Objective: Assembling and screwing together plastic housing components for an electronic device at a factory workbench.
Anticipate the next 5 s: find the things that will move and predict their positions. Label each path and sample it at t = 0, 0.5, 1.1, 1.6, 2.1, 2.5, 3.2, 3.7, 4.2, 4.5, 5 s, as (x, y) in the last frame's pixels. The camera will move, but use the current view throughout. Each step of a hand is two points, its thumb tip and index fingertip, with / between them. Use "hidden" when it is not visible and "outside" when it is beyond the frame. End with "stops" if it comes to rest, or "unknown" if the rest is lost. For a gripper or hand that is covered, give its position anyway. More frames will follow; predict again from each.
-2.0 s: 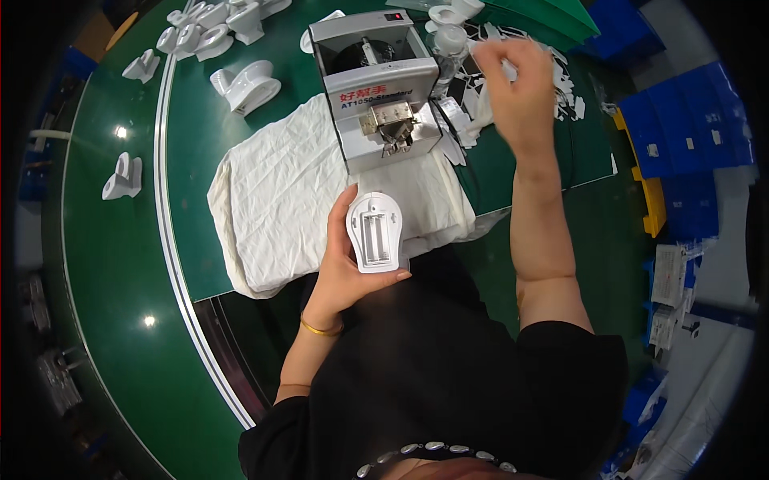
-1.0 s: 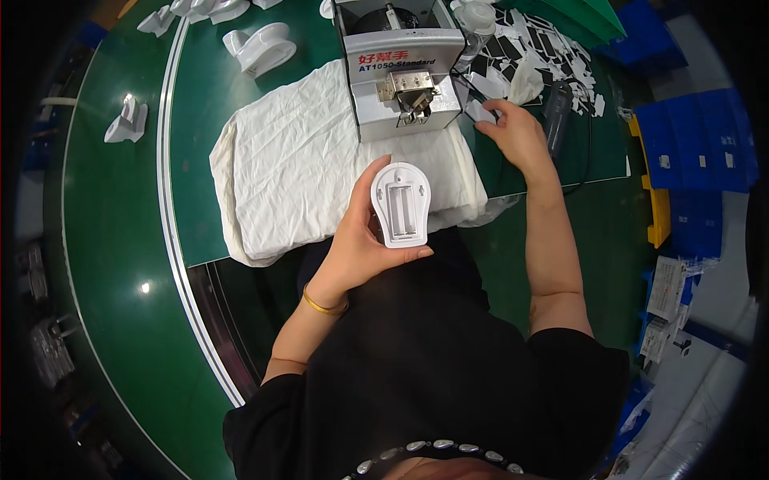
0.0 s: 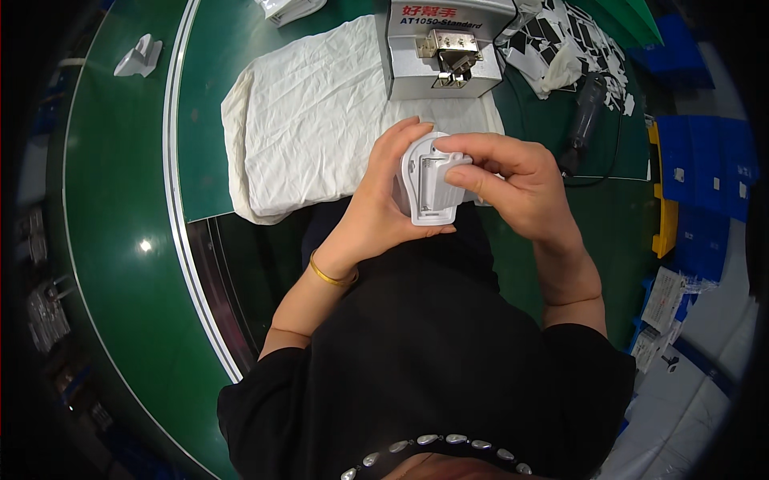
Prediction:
white toilet-shaped plastic housing: (430, 179) (428, 182) (448, 194) (433, 168) (434, 169) (437, 174) (436, 173) (437, 173) (415, 159) (237, 97) (123, 128)
black electric screwdriver: (585, 120) (585, 120) (585, 120) (602, 112) outside outside (585, 118) (569, 124) (588, 94) (564, 100) (562, 115)
white plastic battery cover: (447, 182) (431, 192) (452, 202) (436, 179) (437, 181) (441, 186) (440, 184) (440, 186) (419, 172) hidden hidden
left hand: (448, 232)/(424, 127) (450, 239)/(422, 128) (448, 240)/(439, 136) (441, 211)/(445, 148) (440, 211)/(446, 155) (444, 213)/(451, 161) (444, 211)/(450, 160) (443, 213)/(449, 160) (410, 207)/(445, 198) (247, 140)/(232, 114) (138, 130)/(126, 140)
right hand: (456, 178)/(443, 144) (443, 176)/(443, 126) (498, 145)/(507, 94) (608, 100)/(603, 83) outside outside (503, 108)/(530, 31) (467, 123)/(496, 51) (581, 68)/(575, 64) (557, 82)/(558, 81) (563, 93)/(585, 94)

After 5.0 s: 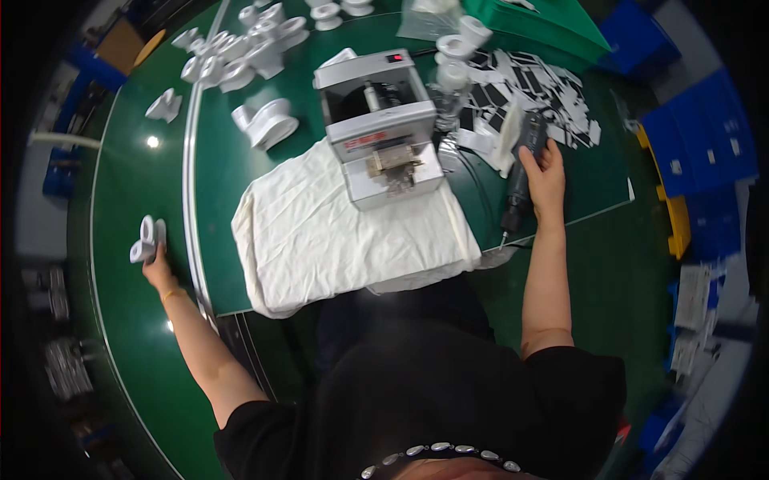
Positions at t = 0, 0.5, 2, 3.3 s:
white toilet-shaped plastic housing: (148, 240) (146, 183) stops
white toilet-shaped plastic housing: (266, 124) (267, 122) (367, 253) (411, 271)
black electric screwdriver: (525, 170) (528, 162) (528, 162) (424, 167)
white plastic battery cover: hidden (467, 136) (379, 271) (415, 280)
left hand: (160, 237)/(150, 244) (267, 137)/(259, 104) (371, 267)/(346, 213) (425, 304)/(421, 266)
right hand: (520, 150)/(545, 139) (471, 142)/(467, 120) (376, 260)/(375, 186) (480, 104)/(504, 39)

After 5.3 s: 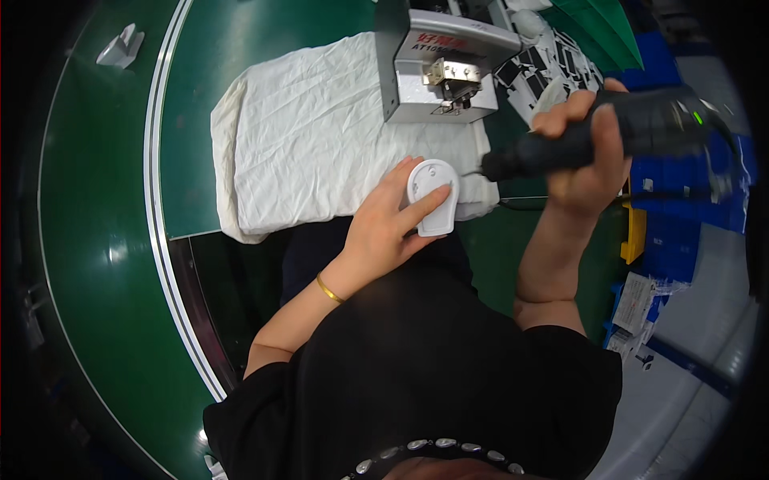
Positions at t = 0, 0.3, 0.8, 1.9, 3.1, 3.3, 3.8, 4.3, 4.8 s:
white toilet-shaped plastic housing: (433, 197) (435, 197) (438, 198) (435, 214) (433, 210) (431, 203) (373, 227) (96, 153) (109, 91)
black electric screwdriver: (601, 138) (569, 130) stops
small white wiping cloth: (550, 96) (550, 96) (551, 109) (459, 176) (479, 169) (503, 131) stops
left hand: (435, 232)/(451, 193) (429, 231)/(449, 191) (426, 232)/(443, 190) (427, 248)/(401, 148) (427, 237)/(402, 147) (428, 237)/(392, 139) (330, 230)/(348, 192) (124, 148)/(103, 167) (363, 7)/outside
right hand: (590, 116)/(585, 89) (563, 101)/(566, 102) (537, 107)/(545, 103) (469, 184)/(468, 178) (480, 150)/(479, 144) (518, 119)/(530, 104) (387, 236)/(382, 186) (399, 197)/(390, 169) (423, 185)/(419, 167)

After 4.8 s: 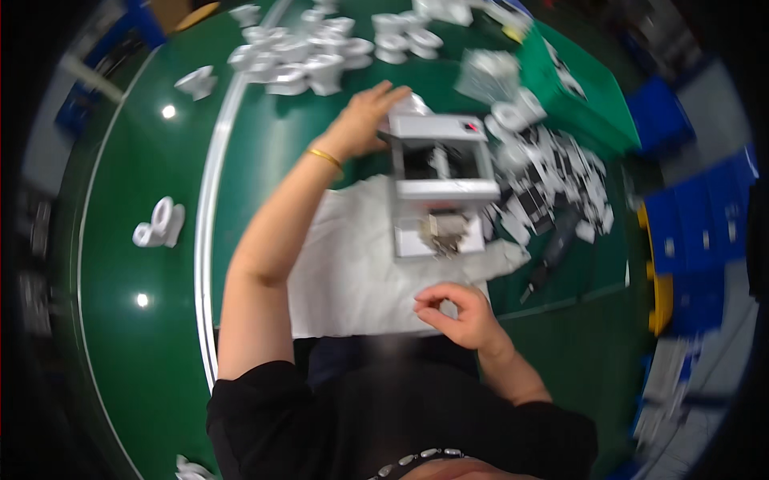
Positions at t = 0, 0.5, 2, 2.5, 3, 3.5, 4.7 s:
white toilet-shaped plastic housing: (406, 108) (330, 125) (404, 319) (409, 334) (424, 330) (436, 328) (423, 326)
black electric screwdriver: (554, 248) (554, 248) (554, 248) (554, 248) (554, 248) (559, 234) (527, 217)
white plastic battery cover: hidden (513, 226) (408, 328) (411, 337) (424, 334) (433, 325) (428, 330)
left hand: (381, 140)/(406, 90) (334, 138)/(318, 103) (387, 274)/(413, 272) (389, 290)/(403, 275) (428, 336)/(408, 271) (444, 354)/(417, 272) (429, 346)/(438, 318)
right hand: (421, 313)/(419, 299) (519, 237)/(524, 227) (417, 317)/(410, 296) (413, 324)/(408, 278) (432, 317)/(438, 266) (541, 230)/(579, 221) (486, 189)/(532, 133)

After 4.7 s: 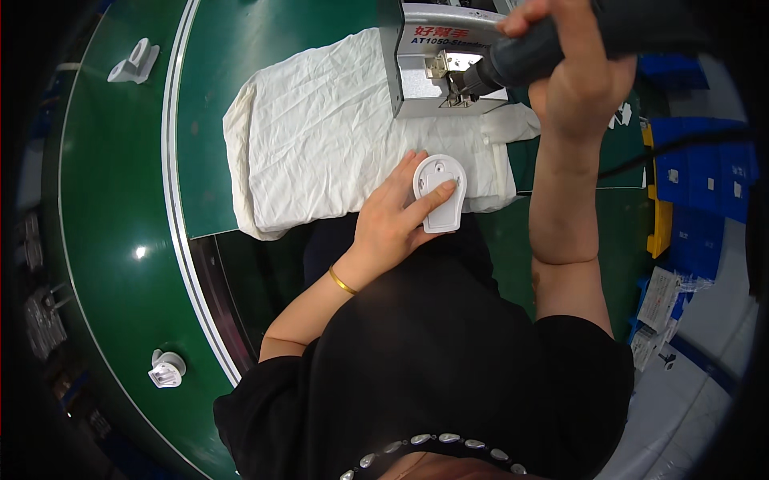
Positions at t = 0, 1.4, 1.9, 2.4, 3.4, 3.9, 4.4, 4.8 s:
white toilet-shaped plastic housing: (440, 193) (428, 201) (459, 196) (418, 207) (120, 110) stops
white toilet-shaped plastic housing: (167, 368) (167, 368) (167, 368) (167, 368) (148, 313) (140, 271) (366, 124) (405, 157)
black electric screwdriver: (577, 38) (566, 143) (575, 104) (567, 111) (578, 103) stops
left hand: (443, 225)/(454, 185) (446, 225)/(455, 180) (440, 211)/(452, 159) (392, 194)/(415, 173) (160, 324)/(133, 297) (149, 278)/(123, 269) (271, 115)/(347, 94) (319, 124)/(403, 123)
right hand: outside (514, 128)/(525, 68) (563, 76)/(567, 79) (564, 86)/(563, 84) (577, 78)/(583, 66) (533, 70)/(536, 64) (515, 71)/(517, 68) (515, 76)/(522, 64)

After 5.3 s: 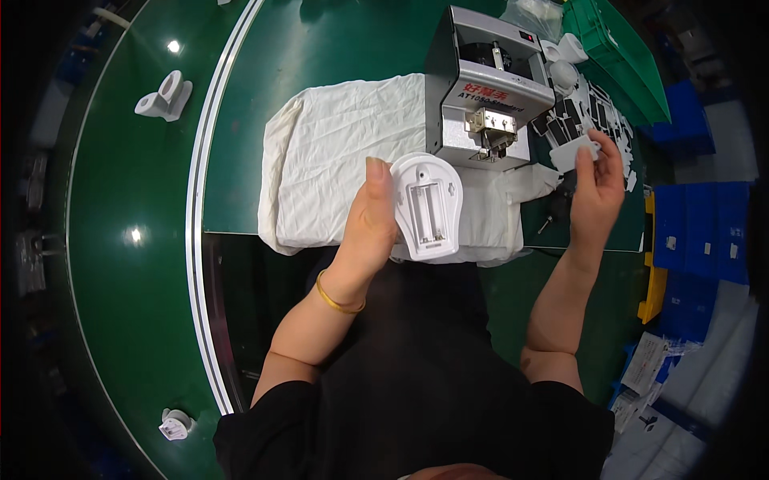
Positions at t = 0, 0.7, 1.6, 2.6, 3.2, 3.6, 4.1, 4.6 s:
white toilet-shaped plastic housing: (425, 205) (424, 224) (444, 229) (455, 243) stops
black electric screwdriver: (562, 202) (562, 202) (562, 202) (609, 191) (582, 119) (617, 213) (606, 236) (600, 234)
white plastic battery cover: (573, 154) (486, 212) (443, 247) (459, 251) stops
left hand: (366, 160)/(425, 175) (368, 163)/(427, 176) (439, 222)/(436, 191) (454, 277)/(451, 220) (448, 276)/(467, 247) stops
right hand: (578, 153)/(588, 130) (496, 211)/(522, 172) (447, 232)/(468, 157) (613, 181)/(619, 162) (538, 109)/(599, 18) (593, 191)/(614, 117) (554, 219)/(592, 146) (525, 218)/(565, 153)

